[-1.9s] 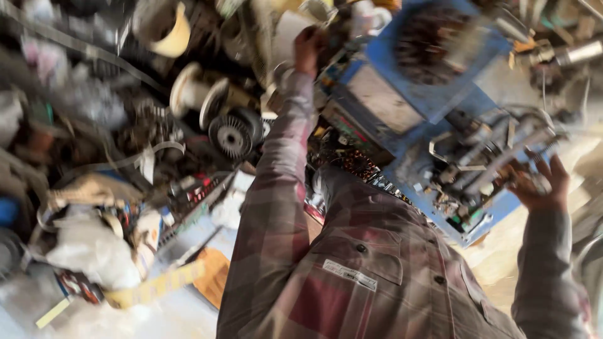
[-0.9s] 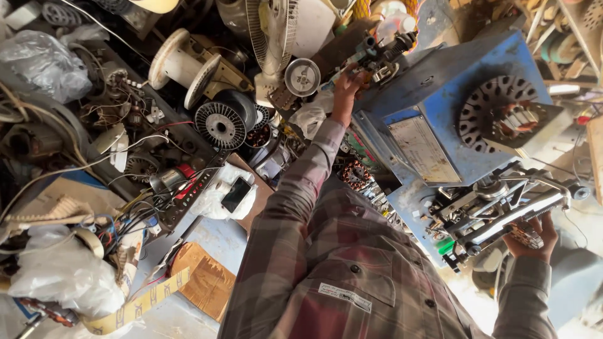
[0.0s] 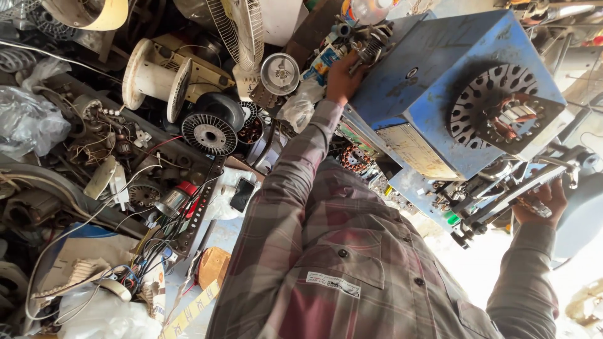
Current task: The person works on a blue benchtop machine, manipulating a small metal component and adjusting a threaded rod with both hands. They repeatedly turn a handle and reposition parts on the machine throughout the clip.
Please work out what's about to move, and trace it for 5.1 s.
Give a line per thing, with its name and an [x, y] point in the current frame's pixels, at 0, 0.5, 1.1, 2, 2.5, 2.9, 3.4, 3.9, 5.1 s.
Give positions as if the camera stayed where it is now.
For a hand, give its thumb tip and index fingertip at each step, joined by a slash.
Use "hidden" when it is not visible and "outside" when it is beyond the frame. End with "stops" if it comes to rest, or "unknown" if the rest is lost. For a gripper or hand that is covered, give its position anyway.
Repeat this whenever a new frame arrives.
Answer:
round copper-wound fan stator: [533, 204] [533, 204] [533, 204] [515, 178] [507, 176] [487, 165] [485, 167] [485, 168] [479, 165]
left hand: [370, 59]/[371, 48] [370, 64]/[372, 51] [352, 65]/[351, 64] [297, 65]/[287, 50] [328, 128]/[322, 118] [365, 151]/[360, 142] [369, 155]/[360, 140] [371, 156]/[359, 136] [371, 41]/[337, 2]
right hand: [565, 173]/[535, 165] [563, 174]/[538, 165] [561, 175]/[540, 163] [553, 154]/[537, 144] [516, 167]/[531, 137] [515, 151]/[509, 131] [510, 156]/[504, 137] [508, 153]/[502, 145] [507, 154]/[501, 133]

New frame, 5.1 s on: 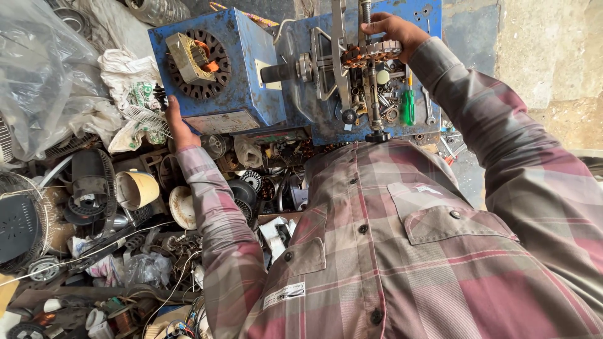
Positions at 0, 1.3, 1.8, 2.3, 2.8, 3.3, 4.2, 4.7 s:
round copper-wound fan stator: [371, 54] [380, 85] [380, 83] [374, 76] [375, 59] stops
left hand: [168, 92]/[171, 90] [171, 131]/[174, 123] [168, 150]/[186, 134] [172, 114]/[174, 110] [173, 95]/[180, 97] [173, 93]/[180, 99] [174, 93]/[182, 107] [174, 94]/[181, 112]
right hand: [359, 27]/[362, 15] [371, 56]/[372, 39] [371, 59]/[368, 41] [367, 45]/[369, 32] [361, 29]/[365, 21] stops

